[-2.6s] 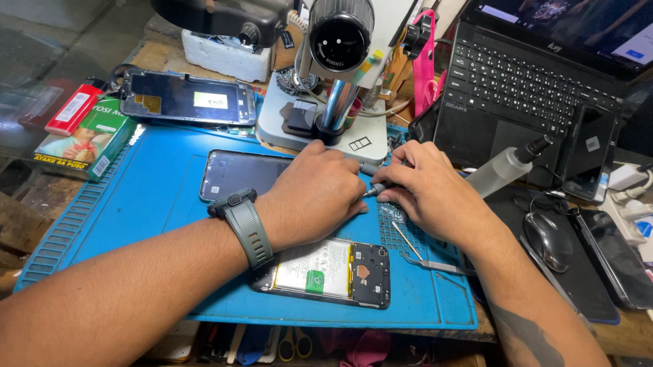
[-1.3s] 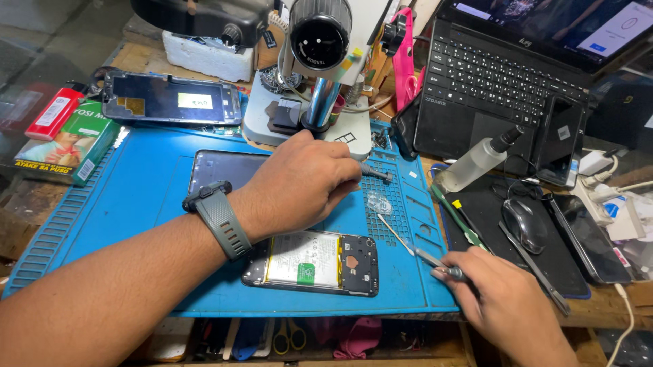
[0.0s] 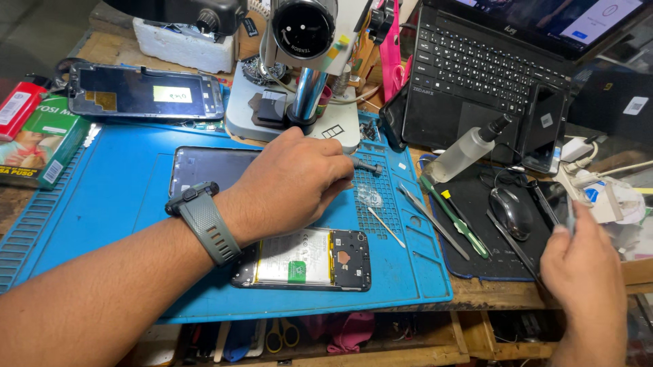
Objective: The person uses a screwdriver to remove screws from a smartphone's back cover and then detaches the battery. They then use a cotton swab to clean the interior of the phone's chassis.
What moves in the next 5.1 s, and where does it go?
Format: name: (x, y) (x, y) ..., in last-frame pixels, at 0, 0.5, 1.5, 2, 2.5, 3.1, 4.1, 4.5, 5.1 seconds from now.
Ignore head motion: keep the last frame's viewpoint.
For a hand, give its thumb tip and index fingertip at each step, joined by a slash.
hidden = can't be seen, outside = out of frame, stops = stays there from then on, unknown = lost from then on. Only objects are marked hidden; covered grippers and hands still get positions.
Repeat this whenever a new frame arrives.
black screwdriver with yellow cap: hidden hidden hidden hidden hidden (497, 177) (417, 157) (387, 184) (359, 196)
grey metal precision screwdriver: (570, 216) (561, 224) (536, 245) stops
long straight metal tweezers: (517, 252) (517, 252) (517, 252) (525, 254) (505, 236) (435, 211) hidden hidden hidden
black smartphone with glossy screen: (556, 209) (563, 216) (570, 224) stops
left hand: (346, 188)/(342, 185) (348, 180)/(344, 177) (348, 177)/(341, 170) (348, 177)/(342, 171) (352, 181)/(346, 175) (327, 167)/(324, 164) (346, 193)/(335, 166) (322, 299)/(296, 230) (295, 175)/(296, 169)
right hand: (563, 224)/(582, 199) (530, 221)/(543, 200) (583, 245)/(596, 236) (555, 269)/(563, 259) (520, 260)/(528, 254) (489, 176)/(494, 167) (417, 164)/(462, 114) (379, 200)/(413, 151) (355, 213)/(369, 171)

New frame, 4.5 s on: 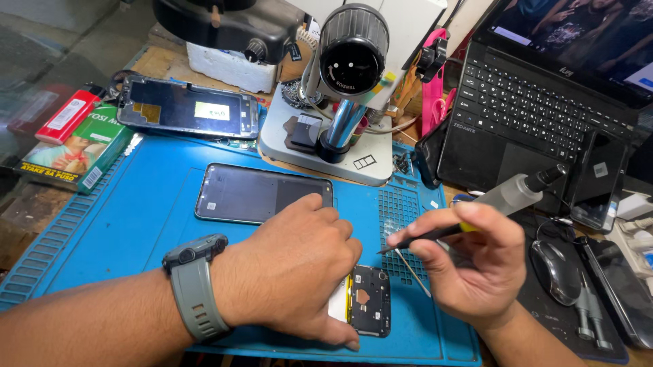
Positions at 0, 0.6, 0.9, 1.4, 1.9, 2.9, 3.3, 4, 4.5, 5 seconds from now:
black screwdriver with yellow cap: (431, 236) (395, 240) (392, 242) (389, 242) (384, 250) (389, 243) (389, 239) stops
left hand: (347, 351)/(324, 268) (330, 212)/(331, 204) (332, 215)/(339, 206) (332, 213)/(340, 203) (332, 212)/(339, 204) (351, 259)/(355, 246) (359, 268)/(359, 253) (365, 269)/(365, 256) (365, 270)/(365, 254) (365, 266)/(357, 255)
right hand: (418, 249)/(465, 206) (388, 257)/(410, 216) (386, 256)/(407, 214) (384, 256)/(405, 215) (377, 261)/(385, 234) (395, 251)/(406, 209) (396, 249)/(405, 210) (399, 251)/(405, 210) (398, 249)/(407, 206) (398, 249)/(407, 204)

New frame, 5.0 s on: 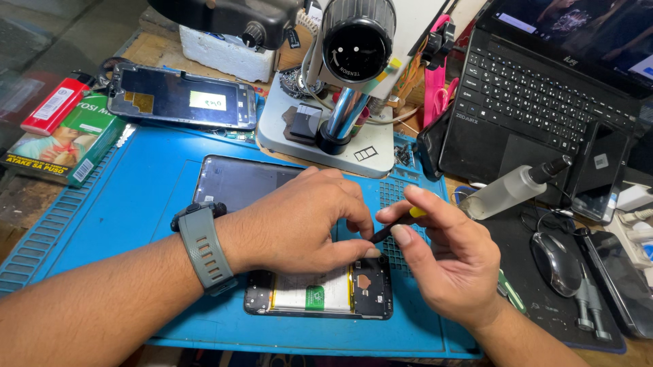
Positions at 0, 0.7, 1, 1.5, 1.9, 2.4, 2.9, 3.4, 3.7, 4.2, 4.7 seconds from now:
black screwdriver with yellow cap: (392, 227) (389, 229) (391, 225) (404, 225) (413, 222) (400, 228) (404, 231) (401, 230) (401, 226) stops
left hand: (366, 257)/(358, 246) (370, 260)/(362, 242) (371, 261)/(354, 243) (347, 266)/(343, 248) (347, 223)/(343, 218) (332, 171)/(326, 165) (294, 175)/(295, 166) (296, 188)/(300, 182) (300, 190)/(298, 181) (301, 186)/(303, 181) (302, 193)/(299, 183)
right hand: (398, 239)/(408, 195) (396, 239)/(407, 196) (395, 241)/(408, 190) (415, 233)/(435, 187) (422, 217)/(440, 178) (404, 225)/(415, 187) (401, 234)/(413, 208) (410, 238)/(407, 203) (410, 230)/(410, 193) (413, 230)/(413, 189) (411, 230)/(413, 187)

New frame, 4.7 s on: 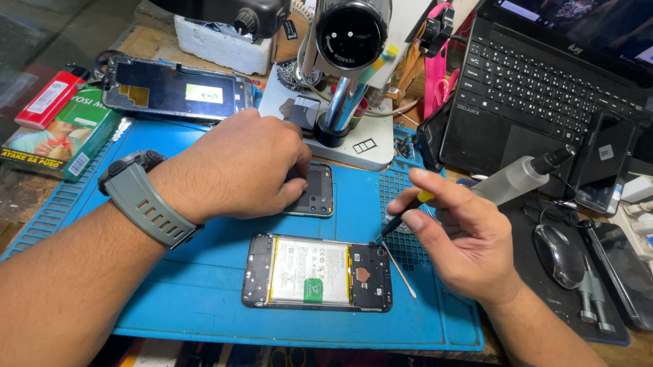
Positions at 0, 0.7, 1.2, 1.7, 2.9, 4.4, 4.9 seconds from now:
black screwdriver with yellow cap: (402, 217) (398, 218) (407, 217) (419, 217) (416, 257) (461, 196) (413, 216)
opened smartphone with exposed battery: (316, 272) (318, 275) (316, 277) (317, 278) (315, 271) (311, 272) (302, 274)
cotton swab: (398, 268) (398, 268) (398, 268) (398, 268) (403, 257) (405, 172) (406, 176)
left hand: (299, 188)/(295, 178) (375, 251)/(367, 241) (363, 266)/(366, 237) (363, 254)/(354, 245) (304, 184)/(295, 175) (343, 325)/(325, 245) (339, 321)/(314, 241)
right hand: (410, 224)/(411, 181) (405, 226)/(405, 184) (420, 223)/(426, 178) (434, 220)/(451, 171) (417, 272)/(426, 264) (440, 206)/(441, 176) (413, 222)/(431, 169)

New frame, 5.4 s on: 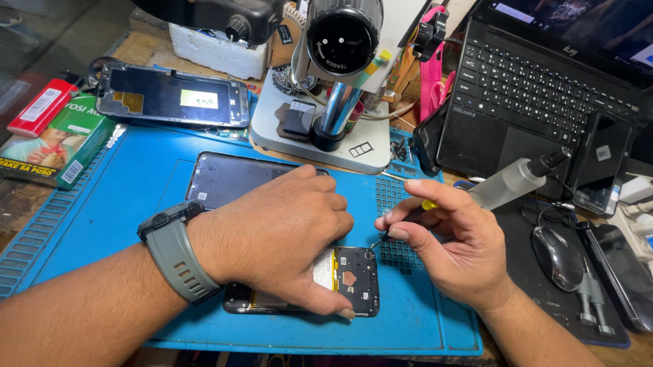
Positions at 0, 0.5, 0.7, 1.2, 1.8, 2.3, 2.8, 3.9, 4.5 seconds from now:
black screwdriver with yellow cap: (402, 223) (400, 235) (397, 232) (398, 226) (400, 225) (400, 225) (399, 225) (422, 214) (372, 256)
left hand: (338, 318)/(314, 246) (344, 316)/(317, 248) (358, 284)/(334, 243) (371, 260)/(363, 249) (374, 256)/(367, 249) (376, 254)/(369, 247) (378, 255)/(367, 247) (365, 252)/(355, 244) (319, 172)/(307, 169)
right hand: (401, 231)/(409, 187) (388, 245)/(403, 218) (393, 239)/(394, 218) (405, 234)/(402, 195) (414, 232)/(408, 197) (414, 231)/(407, 198) (408, 233)/(406, 195) (433, 219)/(452, 171) (382, 259)/(389, 220)

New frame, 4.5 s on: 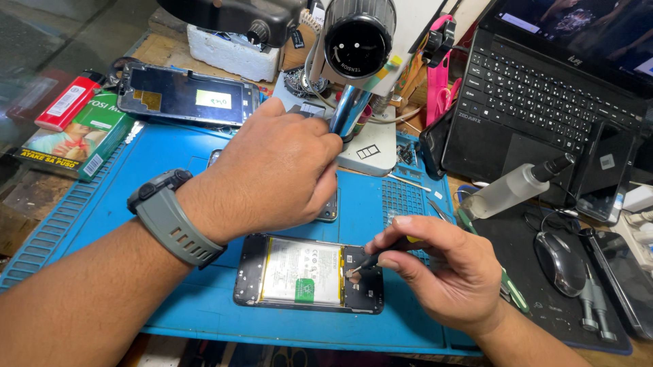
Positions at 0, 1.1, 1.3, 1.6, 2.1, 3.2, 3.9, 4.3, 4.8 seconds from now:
black screwdriver with yellow cap: (381, 256) (374, 262) (379, 255) (380, 256) (381, 254) (384, 262) (385, 256) (383, 260) (398, 247)
left hand: (331, 172)/(320, 169) (296, 173)/(294, 176) (294, 171)/(290, 176) (329, 241)/(350, 220) (345, 292)/(342, 265) (358, 287)/(361, 273) (358, 287)/(359, 260) (355, 290)/(350, 265) (345, 286)/(347, 262)
right hand: (390, 260)/(399, 221) (379, 275)/(384, 241) (389, 269)/(392, 228) (385, 272)/(393, 225) (390, 264)/(392, 227) (383, 279)/(391, 244) (389, 268)/(395, 235) (386, 268)/(393, 231) (408, 256)/(428, 215)

